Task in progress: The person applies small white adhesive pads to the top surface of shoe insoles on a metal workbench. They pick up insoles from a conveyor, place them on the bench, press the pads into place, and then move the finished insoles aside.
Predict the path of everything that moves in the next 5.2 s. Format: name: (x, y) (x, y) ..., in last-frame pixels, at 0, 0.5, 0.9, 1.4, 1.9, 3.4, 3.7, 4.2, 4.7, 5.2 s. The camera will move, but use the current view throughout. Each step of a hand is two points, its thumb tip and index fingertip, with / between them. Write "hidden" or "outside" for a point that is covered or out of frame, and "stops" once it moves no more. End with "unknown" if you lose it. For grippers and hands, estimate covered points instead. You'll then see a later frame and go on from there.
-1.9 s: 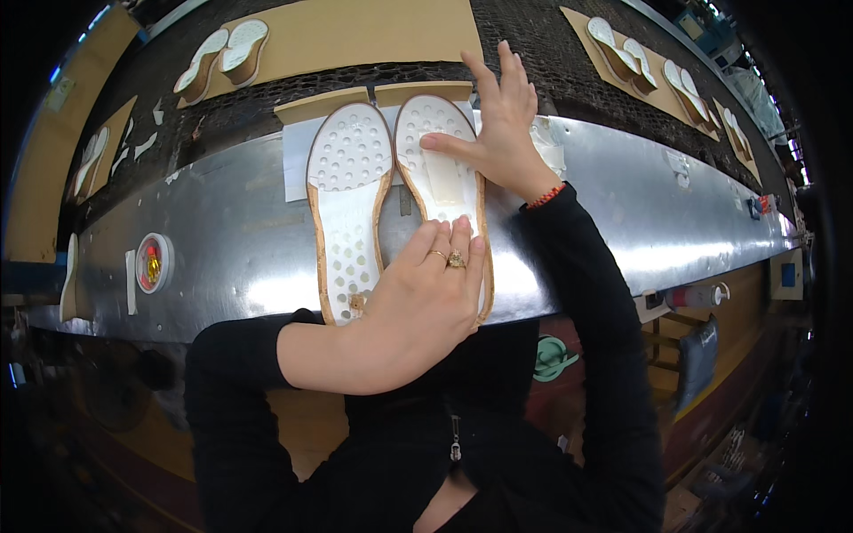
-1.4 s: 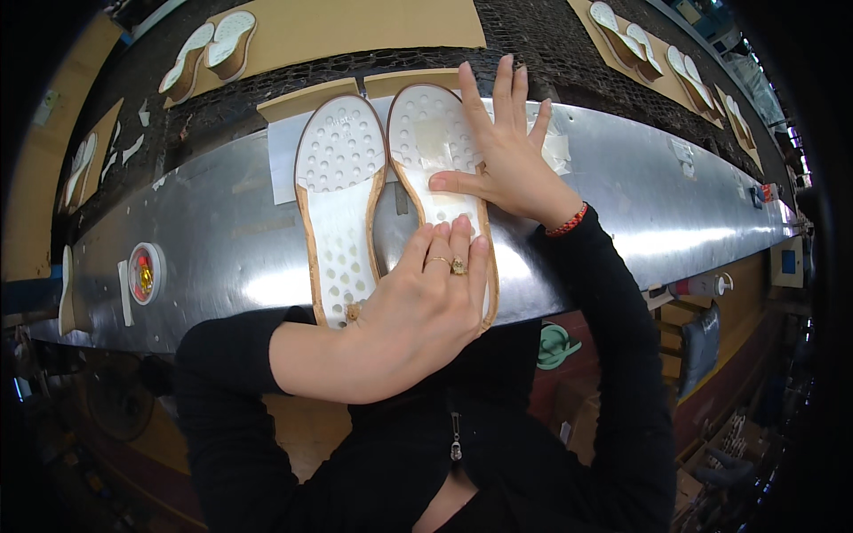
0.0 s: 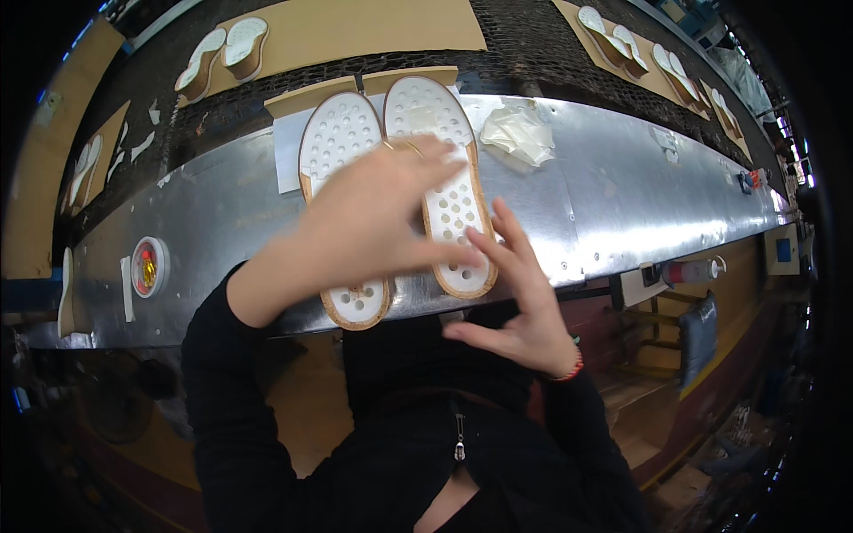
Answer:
white insole with tan wedge edge: (444, 180) (437, 191) (426, 213) (437, 215) (437, 192) outside stops
white insole with brown heel mark: (341, 149) (341, 149) (341, 149) (341, 149) (341, 149) (410, 216) (412, 193) (409, 197) (389, 196) (389, 207)
white adhesive pad: (141, 145) (141, 145) (141, 145) (141, 145) (141, 145) (141, 145) (141, 145) (141, 145) (141, 145) (151, 130)
left hand: (461, 258)/(450, 165) (405, 125)/(390, 97) (413, 124)/(407, 103) (421, 132)/(378, 76) (358, 118)/(348, 99) (425, 343)/(445, 256) (427, 315)/(449, 225) (221, 127)/(203, 120) (153, 149)/(151, 150) (145, 138)/(132, 136)
right hand: (453, 321)/(469, 234) (431, 317)/(445, 265) (438, 338)/(442, 298) (448, 336)/(461, 292) (427, 299)/(459, 247) (484, 18)/outside (471, 70)/(471, 56) (427, 153)/(435, 113) (406, 163)/(409, 123) (416, 117)/(422, 101)

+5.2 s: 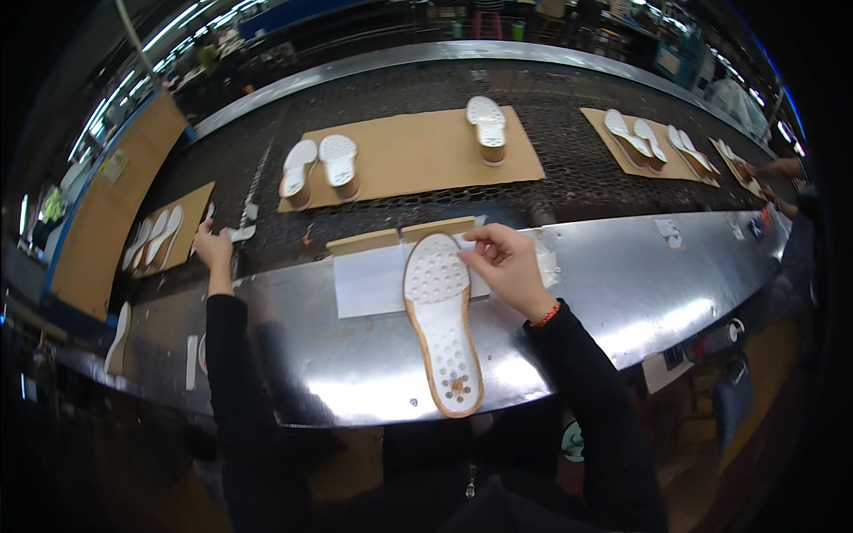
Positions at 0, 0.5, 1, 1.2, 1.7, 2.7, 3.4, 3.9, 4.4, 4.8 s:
white adhesive pad: (241, 233) (241, 234) (397, 260) (439, 276) (438, 283) (431, 295) stops
left hand: (222, 229)/(210, 223) (227, 230)/(219, 232) (377, 223)/(382, 213) (432, 268)/(430, 235) (433, 310)/(429, 304) (434, 322)/(416, 270) (460, 436)/(461, 329) (462, 432)/(476, 340) (460, 426)/(466, 334) (429, 336)/(435, 272)
right hand: (462, 255)/(467, 242) (463, 249)/(467, 243) (448, 249)/(451, 236) (431, 282)/(434, 268) (431, 272)/(434, 265) (431, 280)/(437, 273) (431, 268)/(439, 261) (427, 270)/(445, 227) (444, 244)/(464, 215) (433, 426)/(424, 392)

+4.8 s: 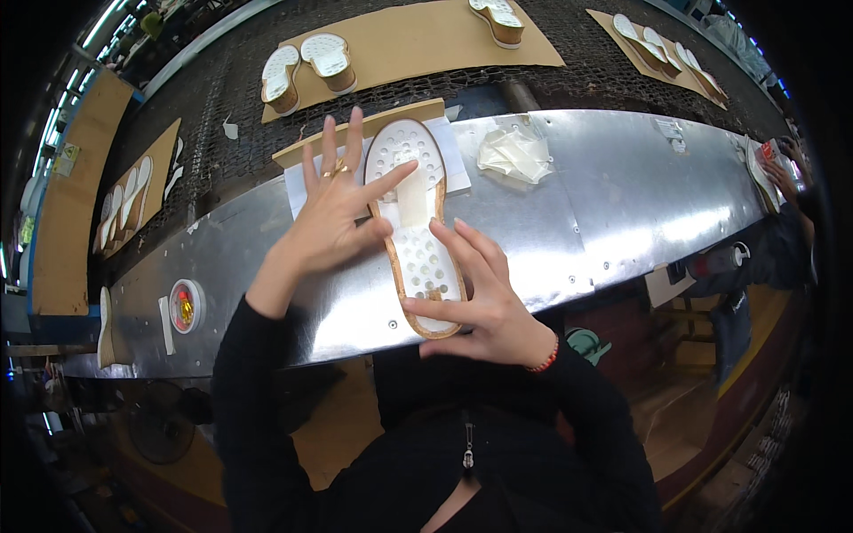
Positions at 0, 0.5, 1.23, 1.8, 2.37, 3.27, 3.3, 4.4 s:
white insole with brown heel mark: (414, 224) (420, 226) (417, 227) (417, 224) (456, 219) (475, 9) stops
white insole with tan wedge edge: (280, 77) (280, 77) (280, 77) (280, 77) (280, 77) (280, 77) (280, 77) (275, 182)
white insole with tan wedge edge: (329, 61) (329, 61) (329, 61) (329, 61) (329, 61) (329, 61) (329, 61) (349, 209)
white adhesive pad: (413, 193) (413, 193) (413, 193) (413, 193) (432, 186) hidden hidden hidden
left hand: (409, 240)/(413, 167) (410, 235)/(423, 189) (406, 229)/(406, 190) (365, 192)/(361, 181) (323, 177)/(322, 172) (309, 90)/(309, 84) (313, 81)/(312, 76) (290, 254)/(273, 280)
right hand: (424, 347)/(409, 308) (433, 332)/(409, 308) (431, 332)/(413, 308) (433, 325)/(427, 283) (502, 312)/(515, 259) (408, 158)/(412, 155) (407, 160)/(412, 157) (468, 150)/(477, 130)

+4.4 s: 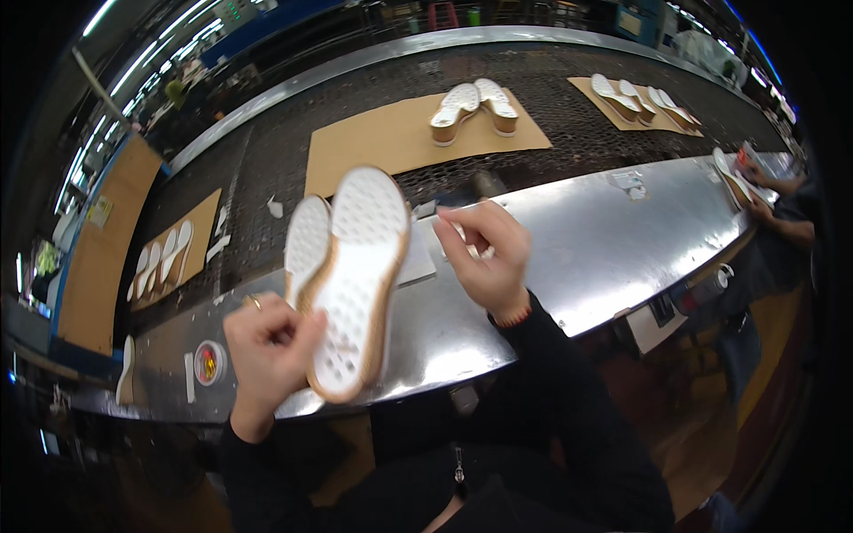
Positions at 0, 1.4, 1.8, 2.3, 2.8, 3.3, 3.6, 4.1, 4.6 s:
white insole with tan wedge edge: (305, 260) (326, 318) stops
white insole with tan wedge edge: (357, 282) (414, 301) (416, 301) (400, 310) stops
white adhesive pad: (275, 207) (278, 203) (278, 180) (355, 300) (391, 275) (391, 284) (391, 288) (390, 290) (382, 278)
left hand: (315, 311)/(301, 329) (295, 218)/(292, 208) (279, 193)/(272, 195) (358, 298)/(360, 272) (415, 409)/(413, 341) (405, 395)/(410, 338) (400, 380)/(410, 339) (405, 404)/(412, 340) (422, 399)/(417, 329)
right hand: (438, 235)/(440, 221) (433, 364)/(461, 312) (439, 359)/(471, 301) (372, 323)/(382, 298) (397, 281)/(388, 271) (400, 288)/(391, 280) (402, 288)/(393, 282) (400, 288)/(394, 284) (385, 267)/(379, 260)

